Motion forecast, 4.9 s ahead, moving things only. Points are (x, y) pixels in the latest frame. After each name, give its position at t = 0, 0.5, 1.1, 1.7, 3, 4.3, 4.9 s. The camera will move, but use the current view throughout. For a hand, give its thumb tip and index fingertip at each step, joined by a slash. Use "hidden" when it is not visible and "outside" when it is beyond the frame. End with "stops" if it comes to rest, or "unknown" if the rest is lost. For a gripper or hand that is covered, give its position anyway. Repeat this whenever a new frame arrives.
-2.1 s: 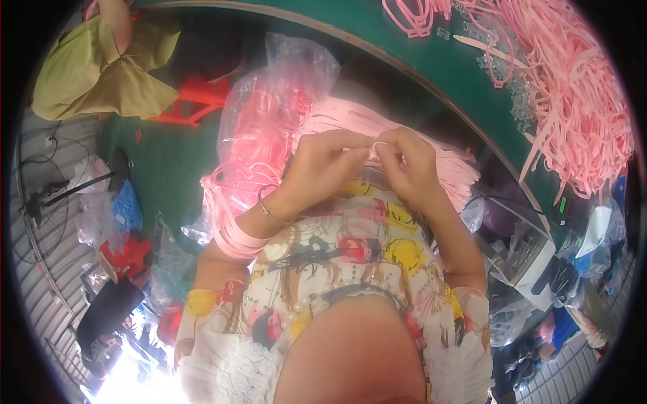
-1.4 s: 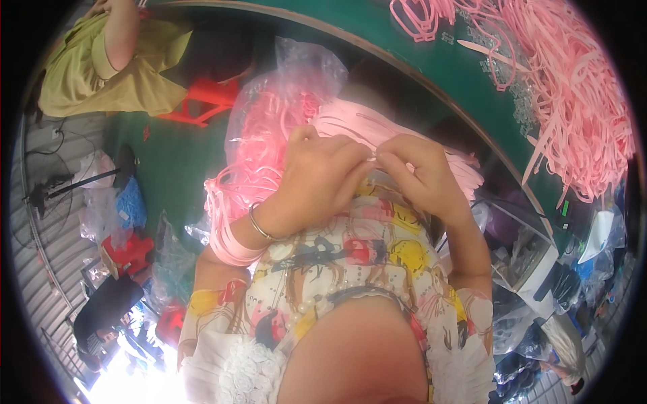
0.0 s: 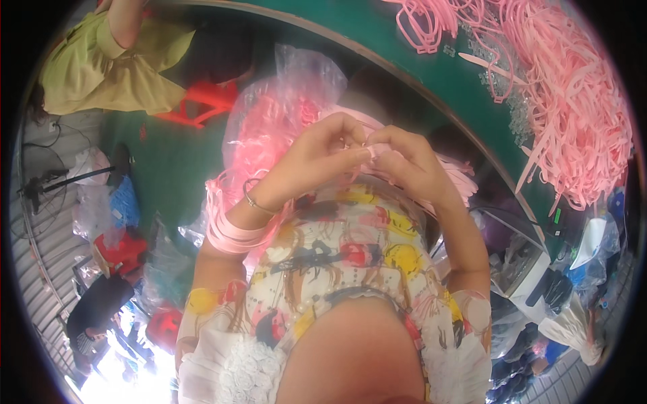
pink goggle frame: (358, 172) (398, 103) (447, 120) (426, 124) (429, 155) (426, 156) (422, 163)
pink silicone strap: (371, 153) (399, 151) (365, 127) (383, 100) (414, 142) (418, 144) (414, 149)
left hand: (364, 153)/(363, 148) (341, 127)/(363, 134) (279, 72)/(302, 55) (404, 123)/(411, 130) (397, 131)/(403, 142) (408, 134)/(407, 136) (393, 134)/(400, 138)
right hand: (375, 163)/(372, 152) (481, 150)/(455, 137) (483, 183)/(473, 165) (410, 177)/(461, 126) (417, 189)/(434, 125) (414, 179)/(426, 123) (415, 171)/(426, 135)

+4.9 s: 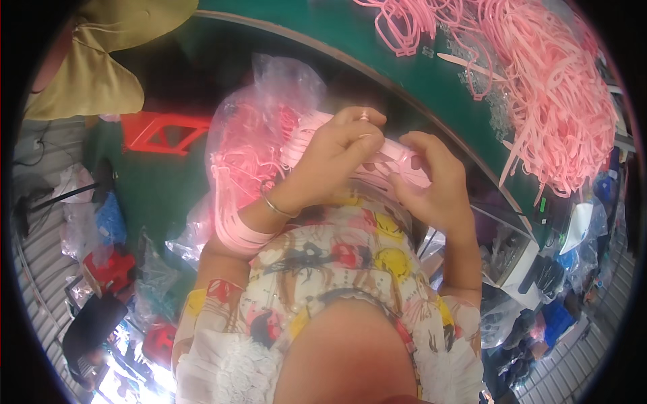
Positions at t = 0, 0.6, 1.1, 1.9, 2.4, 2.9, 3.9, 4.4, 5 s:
pink silicone strap: (396, 151) (404, 179) (401, 198) (399, 196) (404, 192) (416, 192) (405, 189) (404, 200) (409, 196)
left hand: (375, 139)/(382, 142) (387, 175)/(378, 178) (385, 204)/(387, 205) (382, 181)/(371, 194) (396, 173)/(390, 180) (400, 187)/(399, 182) (436, 152)/(439, 148) (403, 187)/(413, 182) (407, 189)/(413, 186)
right hand: (398, 173)/(408, 137) (416, 188)/(415, 189) (414, 199)/(415, 206) (417, 204)/(417, 209) (422, 202)/(422, 207) (425, 202)/(425, 205) (422, 202)/(425, 201) (421, 201)/(423, 201) (422, 198)/(419, 201)

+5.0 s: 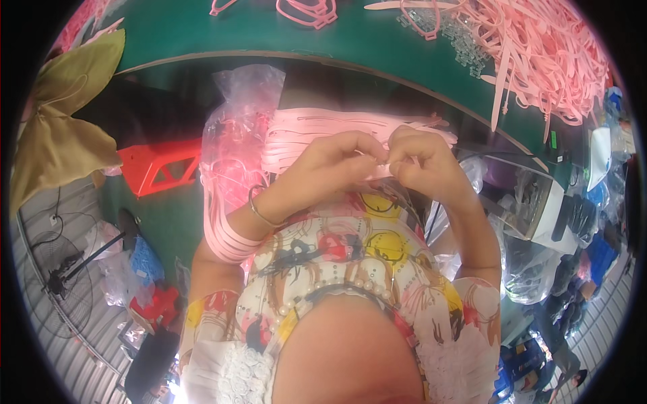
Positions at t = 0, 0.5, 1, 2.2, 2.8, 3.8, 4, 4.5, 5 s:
pink silicone strap: (380, 172) (381, 186) (377, 172) (349, 193) (341, 165) (200, 204) (199, 178) hidden hidden
pink goggle frame: (421, 18) (421, 18) (421, 18) (421, 18) (421, 18) (421, 18) (421, 18) (421, 18) (371, 78)
left hand: (371, 166)/(382, 159) (372, 192)/(375, 193) (363, 172)/(370, 177) (347, 183)/(350, 193) (336, 175)/(338, 172) (354, 131)/(367, 125) (381, 164)/(388, 151) (379, 189)/(389, 174) (381, 153)/(399, 123)
right hand: (397, 169)/(395, 174) (386, 179)/(388, 177) (369, 185)/(370, 165) (359, 193)/(353, 185) (355, 166)/(349, 159) (207, 214)/(213, 210) (214, 201)/(226, 184) (444, 15)/(451, 21) (387, 149)/(390, 143)

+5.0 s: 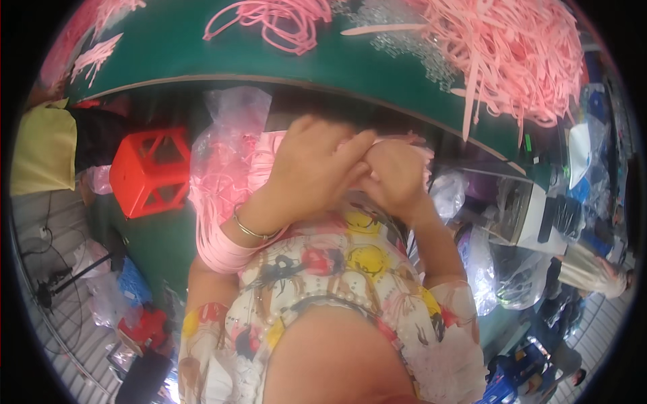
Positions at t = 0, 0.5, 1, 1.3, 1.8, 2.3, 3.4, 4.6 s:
pink goggle frame: (345, 95) (306, 159) (295, 166) (301, 170) (330, 190) (338, 196) (314, 202) hidden
pink silicone strap: hidden hidden hidden hidden (383, 197) (391, 199) (311, 189) (298, 160)
left hand: (356, 168)/(370, 138) (301, 165)/(308, 158) (275, 165)/(283, 156) (276, 170)/(285, 162) (312, 187)/(320, 181) (322, 189)/(329, 186) (284, 186)/(295, 189) (285, 171)/(295, 169)
right hand: (362, 164)/(364, 158) (393, 153)/(392, 142) (381, 186)/(382, 176) (384, 197)/(385, 186) (398, 199)/(403, 193) (409, 205)/(413, 199) (318, 182)/(315, 194) (307, 157)/(304, 158)

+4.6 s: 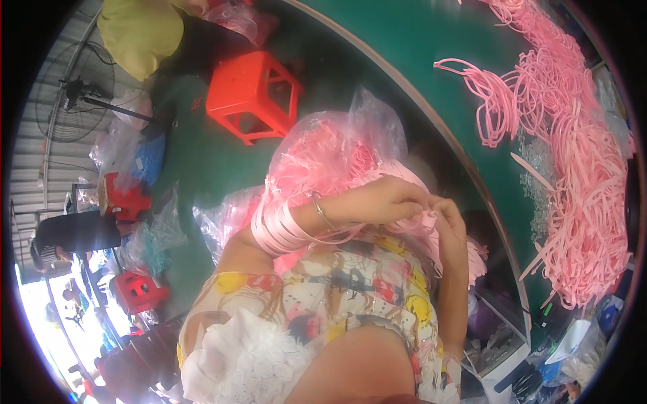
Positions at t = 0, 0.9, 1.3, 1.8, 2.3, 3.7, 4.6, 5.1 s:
pink silicone strap: (429, 210) (416, 223) (418, 227) (420, 234) (421, 256) (428, 226) (420, 233) (415, 239)
left hand: (419, 211)/(421, 213) (399, 216)/(390, 227) (393, 223)/(390, 227) (397, 231)/(391, 234) (404, 258)/(400, 256) (424, 232)/(417, 237) (409, 232)/(407, 233) (403, 230)/(402, 236)
right hand: (434, 213)/(430, 211) (432, 230)/(431, 229) (441, 230)/(436, 222) (443, 236)/(438, 231) (515, 210)/(518, 201) (432, 228)/(432, 222) (428, 233)/(427, 225) (426, 242)/(423, 235)

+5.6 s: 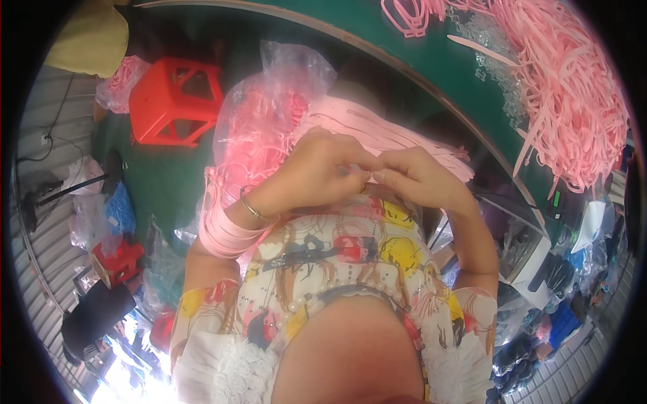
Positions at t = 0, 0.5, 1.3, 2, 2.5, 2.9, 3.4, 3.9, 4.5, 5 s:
pink goggle frame: hidden hidden hidden hidden hidden (397, 84) (490, 110) (397, 114) (423, 137) (412, 140)
pink silicone strap: (372, 177) (374, 151) (370, 150) (374, 152) (361, 134) (376, 137) (378, 135) (354, 101) (407, 123) (405, 123)
left hand: (362, 178)/(373, 165) (364, 155)/(369, 140) (359, 154)/(358, 146) (361, 155)/(357, 165) (351, 132)/(350, 136) (328, 138)/(340, 145) (281, 90)/(292, 80) (372, 101)/(383, 127) (403, 137)/(410, 128) (392, 125)/(395, 122)
right hand: (380, 174)/(379, 179) (381, 150)/(381, 149) (381, 158)/(382, 155) (375, 156)/(375, 163) (361, 144)/(360, 133) (442, 115)/(430, 107) (543, 176)/(531, 168) (407, 166)/(442, 111) (408, 170)/(429, 107) (395, 169)/(412, 109)

